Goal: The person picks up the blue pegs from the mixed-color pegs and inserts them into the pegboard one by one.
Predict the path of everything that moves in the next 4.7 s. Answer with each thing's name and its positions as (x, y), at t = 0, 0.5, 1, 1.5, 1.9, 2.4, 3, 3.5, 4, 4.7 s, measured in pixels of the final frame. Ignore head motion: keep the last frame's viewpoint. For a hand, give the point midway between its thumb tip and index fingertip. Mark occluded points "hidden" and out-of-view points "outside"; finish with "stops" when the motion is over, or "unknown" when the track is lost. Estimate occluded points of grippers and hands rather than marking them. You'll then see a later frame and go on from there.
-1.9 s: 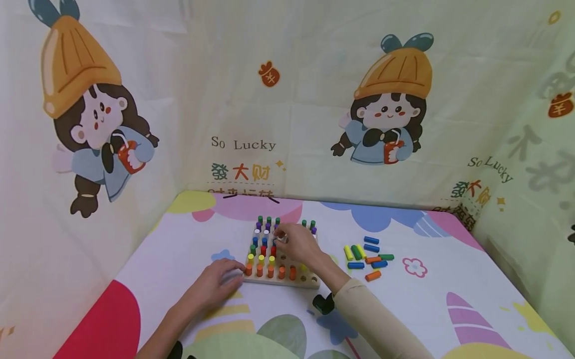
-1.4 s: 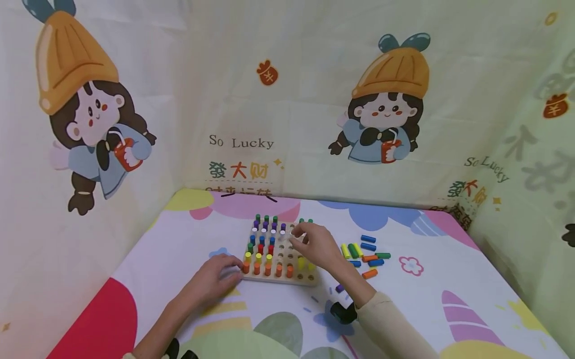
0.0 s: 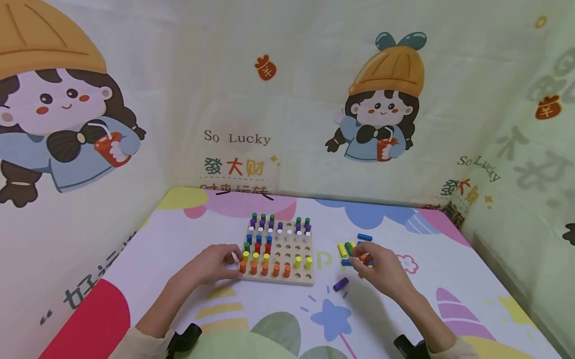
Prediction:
blue cylindrical peg: (347, 262) (347, 262) (347, 262) (349, 263) (347, 262) (346, 257) (339, 256) (321, 246) (300, 243) (286, 243)
right hand: (352, 262) (357, 265) (356, 264) (355, 266) (354, 268) (353, 264) (342, 257) (325, 248) (304, 244) (288, 243)

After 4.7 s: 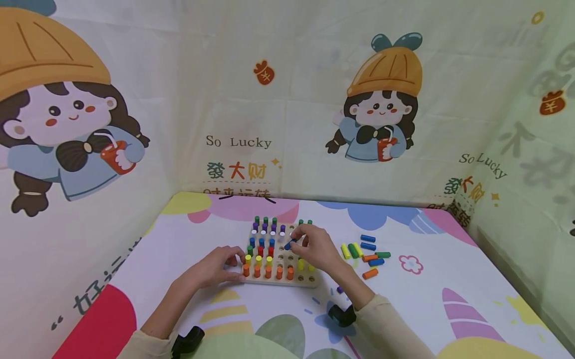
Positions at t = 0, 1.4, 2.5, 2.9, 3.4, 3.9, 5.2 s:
right hand: (290, 245) (281, 244) (311, 254) (323, 261) (334, 266) (349, 267) (375, 270)

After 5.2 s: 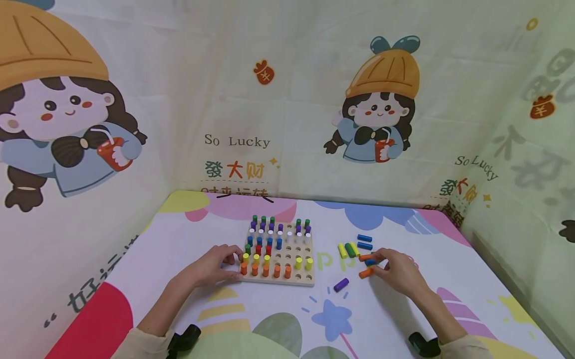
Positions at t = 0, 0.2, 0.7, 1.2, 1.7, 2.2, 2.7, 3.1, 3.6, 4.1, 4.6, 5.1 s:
blue cylindrical peg: (371, 262) (371, 262) (371, 262) (372, 263) (370, 264) (367, 262) (362, 255) (354, 252) (342, 248) (332, 248) (322, 245) (308, 244)
right hand: (372, 269) (374, 268) (377, 267) (378, 270) (377, 272) (374, 269) (367, 262) (360, 258) (348, 254) (336, 251) (325, 248) (311, 247)

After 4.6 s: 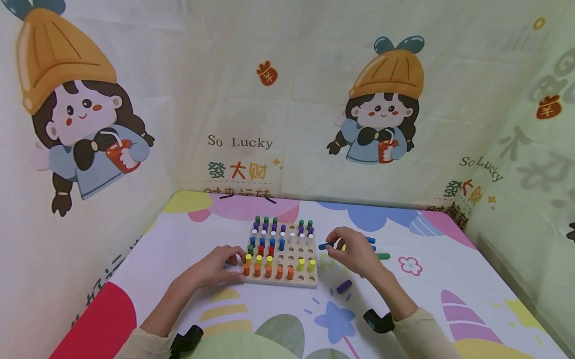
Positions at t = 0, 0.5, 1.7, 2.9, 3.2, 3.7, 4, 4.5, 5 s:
blue cylindrical peg: (324, 246) (311, 245) (293, 247) stops
right hand: (328, 249) (314, 248) (294, 250) (294, 245) (301, 246) (313, 246) (322, 247) (337, 248) (355, 250)

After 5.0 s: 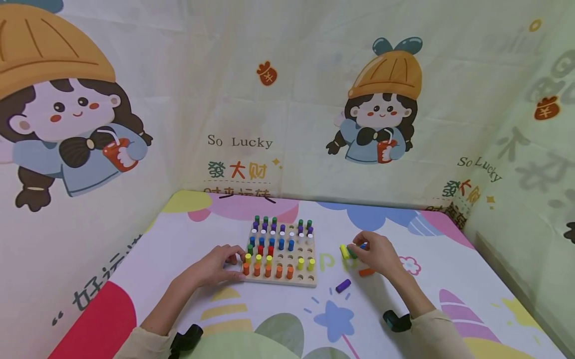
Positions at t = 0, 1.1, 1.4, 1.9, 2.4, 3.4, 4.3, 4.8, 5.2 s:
blue cylindrical peg: (366, 247) (366, 247) (366, 247) (364, 247) (364, 246) (369, 243) (358, 241) (349, 241) (340, 242)
right hand: (354, 249) (373, 251) (372, 252) (369, 253) (369, 252) (372, 250) (360, 247) (350, 248) (342, 248)

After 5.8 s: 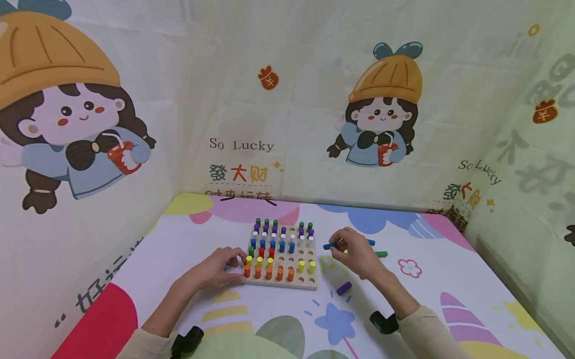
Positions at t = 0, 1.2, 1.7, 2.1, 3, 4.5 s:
blue cylindrical peg: (330, 245) (306, 248) stops
right hand: (332, 251) (307, 249) (304, 250) (303, 248) (318, 250) (359, 247)

